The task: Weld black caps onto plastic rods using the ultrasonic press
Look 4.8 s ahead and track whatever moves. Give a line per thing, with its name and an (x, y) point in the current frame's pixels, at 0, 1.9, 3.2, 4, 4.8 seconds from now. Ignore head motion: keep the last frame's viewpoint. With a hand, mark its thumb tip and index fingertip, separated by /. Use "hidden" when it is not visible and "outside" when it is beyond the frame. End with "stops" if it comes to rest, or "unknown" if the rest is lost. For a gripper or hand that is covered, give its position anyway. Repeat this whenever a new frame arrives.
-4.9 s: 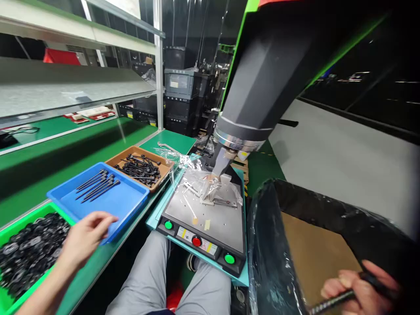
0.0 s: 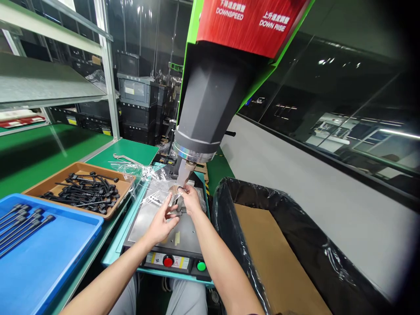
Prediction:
left hand: (178, 217)/(172, 193) (177, 231)/(165, 206) (176, 250)/(168, 223) (122, 260)/(113, 246) (132, 251)/(126, 236)
right hand: (179, 189)/(181, 186) (195, 185)/(197, 186) (195, 190)/(195, 194) (205, 246)/(211, 240) (203, 266)/(213, 253)

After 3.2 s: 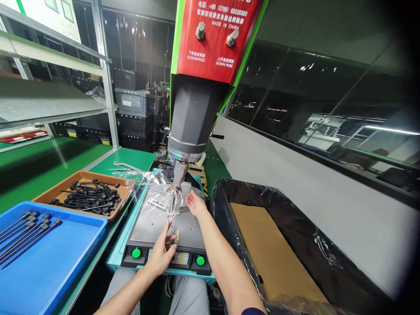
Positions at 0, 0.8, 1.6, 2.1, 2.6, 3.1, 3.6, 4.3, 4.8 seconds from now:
black plastic rod: (175, 198) (175, 198) (175, 198) (175, 198) (175, 198) (175, 198) (175, 197) (172, 236) (162, 239)
small black cap: (177, 188) hidden hidden hidden hidden hidden hidden (173, 231) (166, 228)
left hand: (175, 244)/(168, 220) (126, 258)/(117, 246) (135, 250)/(128, 238) (135, 249)/(129, 238) (161, 235)/(156, 218) (178, 226)/(167, 203) (177, 215)/(168, 193) (173, 237)/(178, 226) (162, 249)/(168, 249)
right hand: (191, 190)/(191, 193) (203, 240)/(208, 236) (202, 261)/(211, 249) (203, 260)/(211, 249) (207, 256)/(212, 247) (184, 215)/(183, 208) (177, 187)/(176, 185) (170, 236)/(173, 227) (163, 238)/(161, 233)

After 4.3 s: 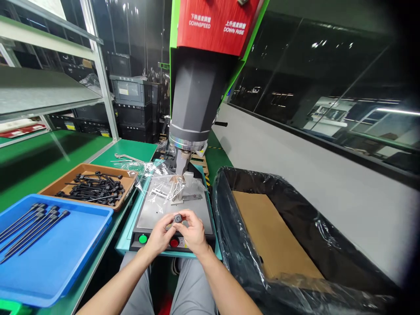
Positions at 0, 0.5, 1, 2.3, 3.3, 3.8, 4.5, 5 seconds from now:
black plastic rod: (177, 223) (168, 226) (160, 230) (46, 231) stops
small black cap: (178, 219) (170, 215) (162, 216) (66, 213) stops
small black cap: hidden hidden hidden hidden hidden (150, 264) (158, 245) (167, 253)
left hand: (178, 224)/(182, 214) (167, 235)/(173, 235) (160, 245)/(162, 244) unknown
right hand: (174, 223)/(177, 215) (168, 225)/(166, 220) (157, 229)/(158, 223) unknown

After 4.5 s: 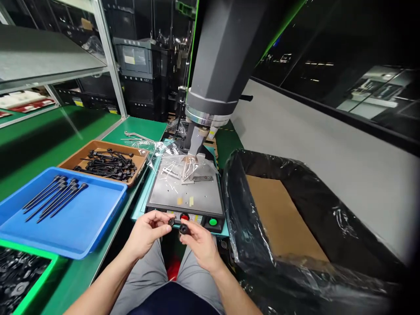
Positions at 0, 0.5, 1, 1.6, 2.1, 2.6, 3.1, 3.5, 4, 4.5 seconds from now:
black plastic rod: (186, 234) (183, 236) (192, 225) (195, 213) (202, 184) (192, 171) stops
small black cap: (172, 221) (181, 229) (191, 217) (200, 204) (207, 177) (195, 164) (191, 158) stops
left hand: (171, 228)/(169, 222) (179, 232)/(177, 228) (187, 228)/(185, 206) (193, 222)/(195, 218) (198, 190)/(180, 171) (196, 179)/(184, 159) (193, 176)/(182, 157) (191, 175)/(181, 157) (194, 182)/(185, 164) (195, 189)/(184, 168)
right hand: (180, 236)/(178, 221) (178, 236)/(181, 231) (189, 224)/(192, 216) (201, 208)/(198, 198) (205, 179)/(206, 173) (194, 167)/(194, 162) (189, 158)/(190, 156) (192, 158)/(189, 156) (204, 154)/(198, 156) (202, 156)/(198, 160)

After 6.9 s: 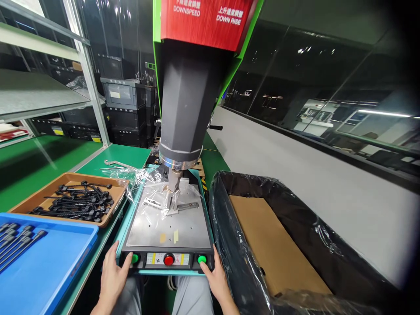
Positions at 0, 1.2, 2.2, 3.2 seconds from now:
black plastic rod: (171, 200) (172, 198) (180, 230) (166, 248)
small black cap: hidden (173, 187) (185, 216) (168, 234)
left hand: (131, 252)/(120, 240) (172, 214)/(157, 190) (181, 239)/(182, 233) (168, 254)/(172, 251)
right hand: (205, 261)/(213, 244) (173, 189)/(172, 185) (185, 219)/(184, 213) (164, 242)/(171, 233)

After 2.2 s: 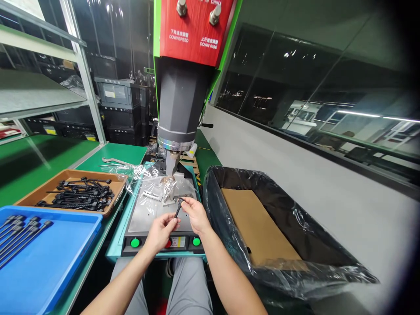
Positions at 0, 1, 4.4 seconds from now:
black plastic rod: (177, 211) (166, 224) (37, 241)
small black cap: (181, 199) (167, 214) (61, 221)
left hand: (178, 219)/(179, 216) (167, 232)/(171, 230) (152, 254)/(152, 243)
right hand: (181, 202)/(180, 199) (164, 221)/(169, 214) unknown

